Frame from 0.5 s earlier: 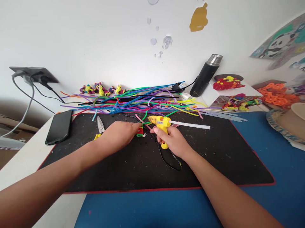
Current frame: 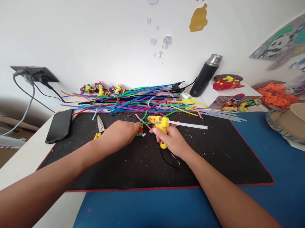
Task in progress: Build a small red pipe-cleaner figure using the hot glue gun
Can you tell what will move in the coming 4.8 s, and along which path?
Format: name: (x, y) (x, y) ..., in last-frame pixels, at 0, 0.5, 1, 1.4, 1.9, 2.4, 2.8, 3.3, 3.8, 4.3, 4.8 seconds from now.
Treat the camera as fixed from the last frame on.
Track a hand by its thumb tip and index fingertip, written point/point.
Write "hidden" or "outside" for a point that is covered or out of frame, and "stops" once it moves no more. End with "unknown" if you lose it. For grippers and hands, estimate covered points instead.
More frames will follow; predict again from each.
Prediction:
yellow hot glue gun: (162, 124) (163, 123) (163, 122) (164, 122) (163, 122) (163, 123) (162, 123) (160, 126) (161, 126) (158, 131) (156, 133)
red and green pipe-cleaner figure: (140, 130) (139, 129) (139, 129) (139, 129) (139, 129) (139, 129) (138, 129) (136, 127) stops
left hand: (136, 130)/(137, 131) (131, 133)/(133, 129) (138, 142)/(139, 144) (138, 143)/(137, 147) (133, 132)/(133, 120) (138, 134)/(141, 124) (136, 133)/(138, 123) (133, 131)/(136, 121) (133, 131)/(136, 119) (135, 130)/(137, 118) (135, 130)/(138, 119)
right hand: (152, 129)/(158, 140) (154, 127)/(160, 140) (153, 126)/(159, 139) (153, 126)/(153, 135) (153, 125)/(154, 137) (153, 126)/(152, 134) (152, 126)/(157, 139) (152, 130)/(154, 143) (152, 130)/(149, 138) (149, 134)/(149, 145) (147, 136)/(150, 148)

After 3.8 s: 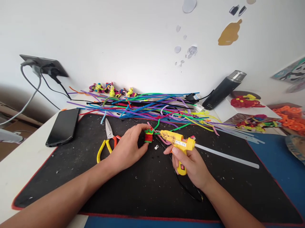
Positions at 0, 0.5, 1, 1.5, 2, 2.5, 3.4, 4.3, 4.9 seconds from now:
yellow hot glue gun: (180, 142) (177, 147) (175, 149) (173, 150) (173, 150) (173, 150) (173, 152) (176, 148) (176, 148)
right hand: (171, 147)/(165, 154) (168, 151)/(163, 161) (166, 153)/(165, 166) (164, 155)/(166, 168) (163, 155)/(168, 169) (163, 155)/(171, 170) (163, 156)/(170, 169) (166, 152)/(166, 164) (166, 152)/(164, 163)

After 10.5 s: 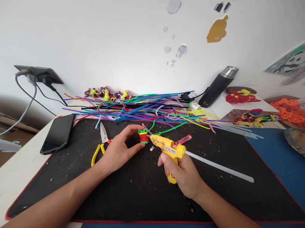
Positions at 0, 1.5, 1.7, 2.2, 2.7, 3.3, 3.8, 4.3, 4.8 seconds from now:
right hand: (161, 153)/(160, 166) (160, 154)/(164, 170) (161, 154)/(164, 170) (160, 153)/(164, 170) (160, 154)/(165, 170) (160, 154)/(166, 170) (160, 155)/(168, 172) stops

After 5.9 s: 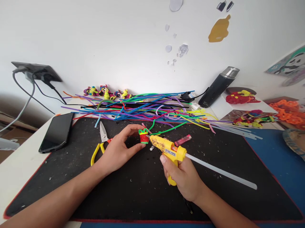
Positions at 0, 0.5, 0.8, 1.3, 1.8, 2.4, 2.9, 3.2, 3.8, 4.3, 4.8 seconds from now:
yellow hot glue gun: (172, 151) (172, 151) (172, 151) (172, 151) (172, 150) (172, 148) (182, 140) (196, 142) (199, 152) stops
right hand: (160, 155)/(169, 174) (160, 155)/(168, 174) (160, 156)/(169, 174) (160, 155)/(169, 174) (160, 155)/(170, 173) (162, 152)/(165, 166) (172, 142)/(175, 156) (191, 141)/(181, 149) (200, 168)/(207, 182) (158, 162)/(157, 162) (158, 159)/(156, 160)

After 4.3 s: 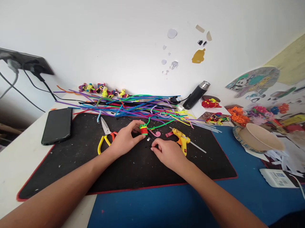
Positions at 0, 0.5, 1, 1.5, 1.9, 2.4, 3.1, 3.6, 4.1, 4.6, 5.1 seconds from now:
right hand: (154, 148)/(153, 149) (153, 147)/(152, 148) (154, 141)/(153, 144) (153, 132)/(152, 133) (153, 132)/(152, 134) (153, 135)/(155, 139) (149, 136)/(149, 137) (147, 135)/(148, 135) (152, 128)/(153, 132) (151, 133)/(152, 137) (152, 152)/(155, 156)

